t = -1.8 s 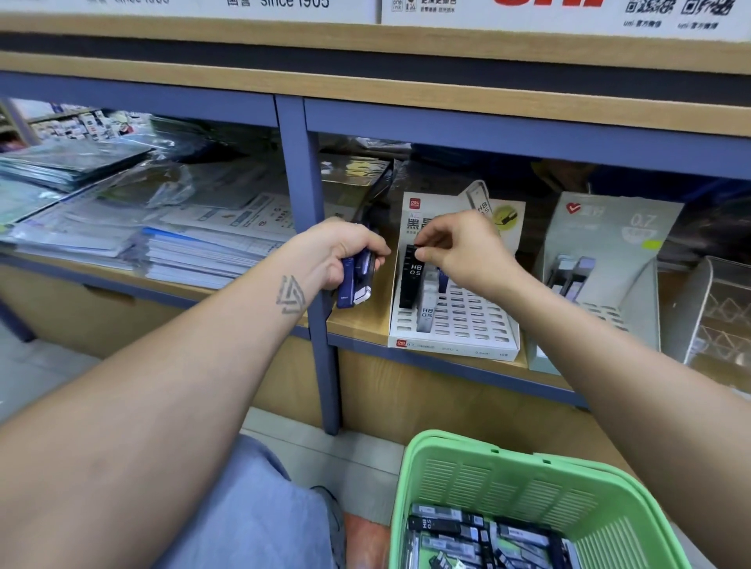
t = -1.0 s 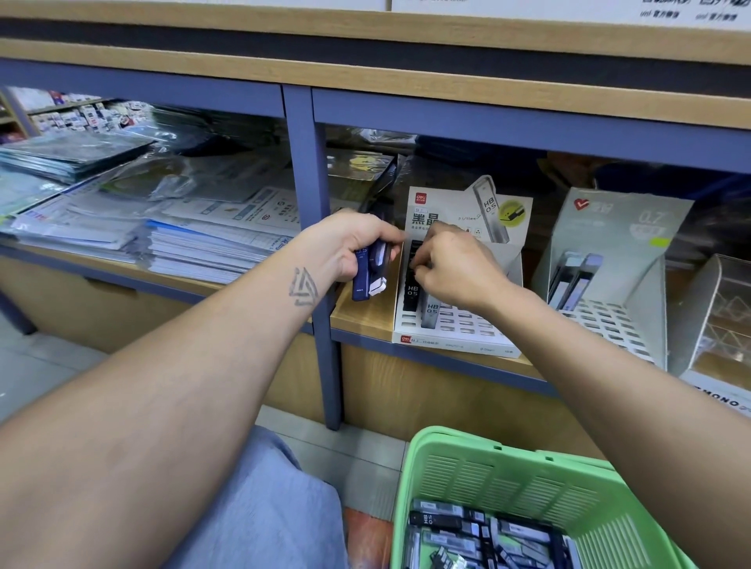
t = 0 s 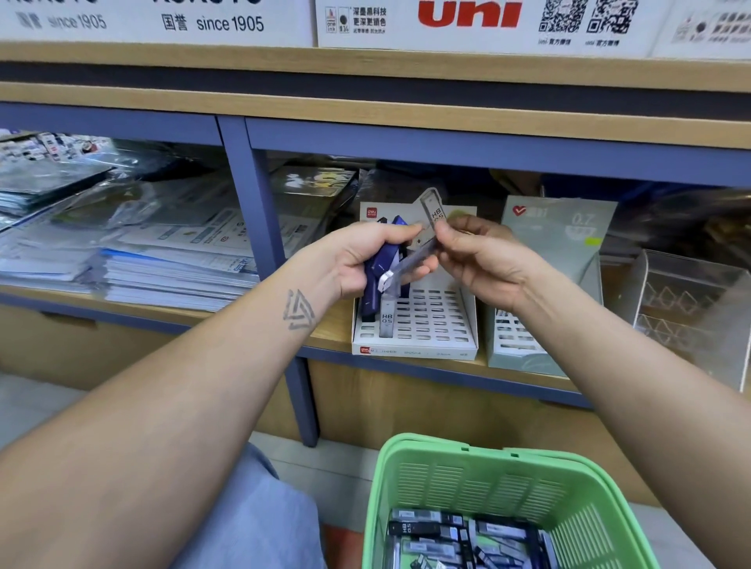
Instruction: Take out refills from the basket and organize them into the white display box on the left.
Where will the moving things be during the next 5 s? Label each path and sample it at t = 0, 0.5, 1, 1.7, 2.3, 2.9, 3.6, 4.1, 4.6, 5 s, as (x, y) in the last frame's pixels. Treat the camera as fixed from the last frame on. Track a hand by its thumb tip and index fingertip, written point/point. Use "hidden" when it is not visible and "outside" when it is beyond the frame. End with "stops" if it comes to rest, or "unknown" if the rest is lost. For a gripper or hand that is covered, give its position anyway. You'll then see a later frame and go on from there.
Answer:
bunch of lead refill cases: (381, 270) (428, 252) (484, 269) (470, 298) stops
slim translucent gray refill case: (410, 263) (485, 240) (567, 279) (557, 275) (558, 273) (561, 276) (564, 280) (561, 279) (558, 278) (546, 284)
left hand: (423, 236)/(431, 250) (461, 229)/(465, 224) (508, 249)/(505, 244) (496, 284)/(485, 272) (497, 289)/(492, 277) stops
right hand: (438, 229)/(442, 227) (510, 259)/(517, 256) (564, 297)/(567, 227) (567, 260)/(556, 242) (568, 250)/(557, 231) (558, 257)/(566, 252) (552, 269)/(567, 266) (552, 264)/(565, 262) (554, 265)/(562, 264) (556, 260)/(550, 255)

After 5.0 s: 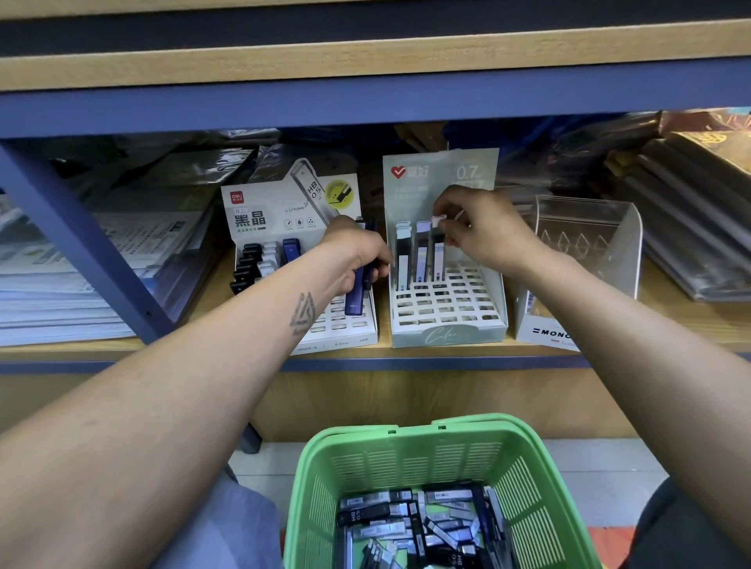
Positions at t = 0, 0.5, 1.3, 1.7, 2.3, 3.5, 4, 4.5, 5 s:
bunch of lead refill cases: (359, 278) (359, 279) (339, 272) (309, 269) (373, 269) (459, 279) (461, 284) (454, 296) (375, 284)
small black Mono refill case: hidden hidden hidden (381, 239) (433, 259) (575, 284) (554, 301) (547, 299) (547, 299)
blue HB refill case: hidden hidden hidden hidden hidden hidden hidden (490, 281) (434, 236)
left hand: (386, 264)/(379, 252) (385, 263)/(377, 250) (383, 267)/(392, 264) (354, 261)/(356, 253) (429, 250)/(428, 254) (498, 274)/(496, 265) (502, 278)/(498, 269) (513, 293)/(506, 275) (438, 226)/(435, 252)
right hand: (445, 221)/(437, 216) (453, 221)/(440, 221) (379, 233)/(379, 239) (385, 220)/(381, 222) (443, 270)/(431, 248) (582, 270)/(573, 256) (568, 292)/(557, 286) (490, 248)/(488, 236) (458, 213)/(459, 210)

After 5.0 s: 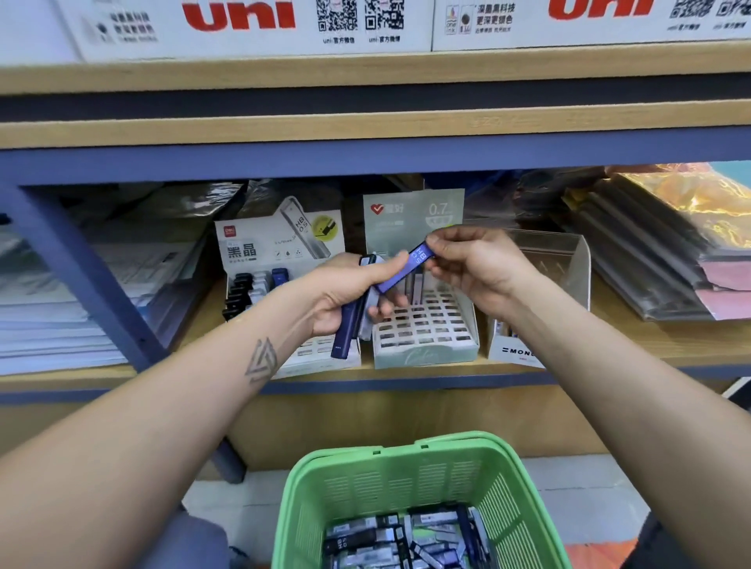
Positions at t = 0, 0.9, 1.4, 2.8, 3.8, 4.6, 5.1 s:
bunch of lead refill cases: (356, 310) (212, 290) (220, 295) (210, 267) (222, 271) stops
blue HB refill case: (405, 267) (258, 295) (254, 297) (202, 297) (202, 297) hidden hidden
blue HB refill case: (347, 321) (196, 303) (204, 306) (248, 269) (271, 304) stops
left hand: (410, 257)/(408, 280) (240, 263)/(237, 265) (247, 266)/(244, 268) (243, 224)/(234, 238) (253, 270)/(244, 260) stops
right hand: (428, 246)/(428, 243) (287, 275)/(282, 268) (283, 281)/(272, 279) (269, 297)/(270, 285) (288, 295)/(283, 297) (296, 291)/(278, 272) (303, 303)/(277, 272)

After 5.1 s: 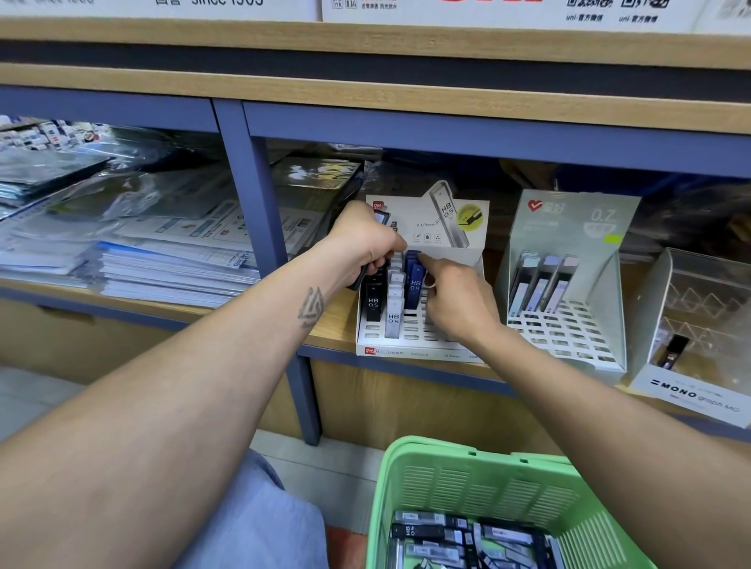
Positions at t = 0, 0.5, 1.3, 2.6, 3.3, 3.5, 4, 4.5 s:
bunch of lead refill cases: (370, 244) (371, 248) (407, 277) (384, 253) (325, 256) (328, 256) (337, 255) (363, 243)
black HB refill case: hidden hidden (412, 271) (441, 256) (374, 299) (374, 299) (373, 305) (373, 307)
left hand: (400, 247)/(390, 236) (400, 249)/(393, 241) (445, 285)/(444, 262) (406, 240)/(408, 234) (345, 242)/(352, 245) (347, 241)/(355, 244) (353, 237)/(366, 243) (373, 228)/(385, 231)
right hand: (440, 290)/(418, 254) (431, 293)/(409, 244) (437, 234)/(443, 240) (450, 234)/(455, 224) (371, 279)/(371, 274) (371, 283)/(371, 276) (370, 285)/(368, 280) (402, 248)/(394, 243)

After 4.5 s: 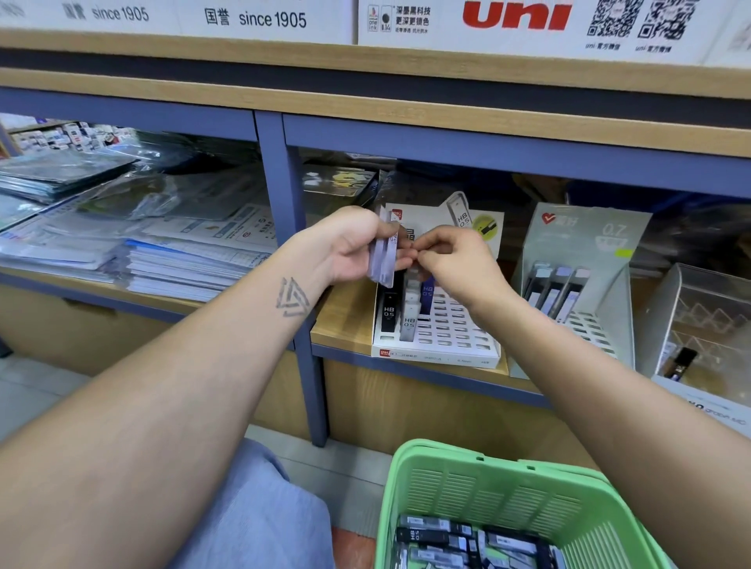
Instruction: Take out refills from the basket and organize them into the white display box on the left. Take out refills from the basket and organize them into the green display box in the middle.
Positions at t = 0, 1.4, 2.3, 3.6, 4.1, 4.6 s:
clear HB refill case: (388, 251) (455, 268) (444, 276) stops
clear HB refill case: (378, 248) (409, 246) (413, 254) (455, 271) (447, 281) (444, 284)
left hand: (394, 235)/(405, 238) (421, 228)/(423, 231) (415, 244)/(425, 249) (426, 263)/(431, 255) (417, 271)/(413, 279) (425, 260)/(428, 262)
right hand: (421, 255)/(414, 249) (465, 250)/(458, 241) (458, 268)/(443, 252) (464, 255)/(462, 248) (458, 265)/(448, 260) (477, 268)/(463, 253)

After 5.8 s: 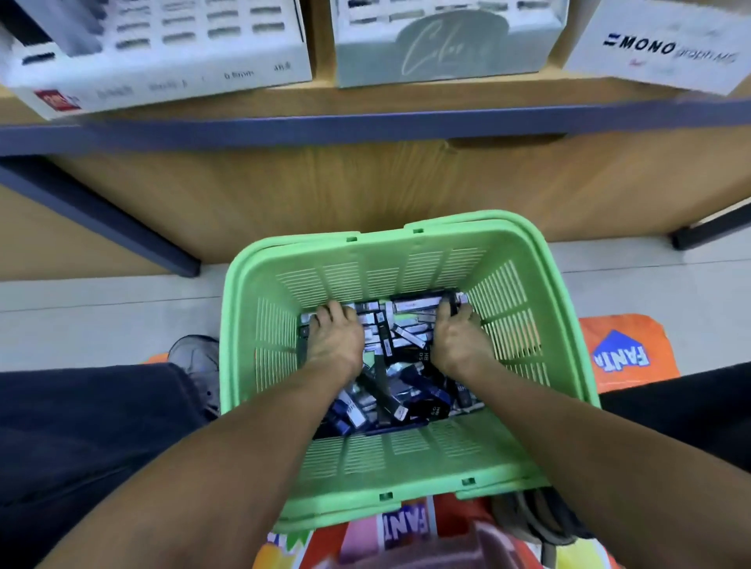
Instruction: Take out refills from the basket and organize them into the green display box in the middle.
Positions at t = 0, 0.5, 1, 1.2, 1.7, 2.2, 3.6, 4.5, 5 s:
bunch of dark refill cases: hidden hidden hidden (372, 326) (377, 328) (380, 326) (324, 135) outside outside
black HB refill case: hidden hidden hidden hidden hidden hidden (426, 107) outside outside
left hand: (333, 366)/(342, 321) (363, 370)/(343, 317) (365, 360)/(338, 327) (373, 343)/(358, 347) (397, 325)/(376, 333) (411, 333)/(393, 328) (442, 91)/(419, 147) outside outside
right hand: (456, 349)/(449, 300) (427, 351)/(450, 299) (401, 342)/(420, 342) (404, 333)/(414, 336) (398, 329)/(396, 332) (391, 356)/(394, 334) (430, 64)/(421, 44) outside outside

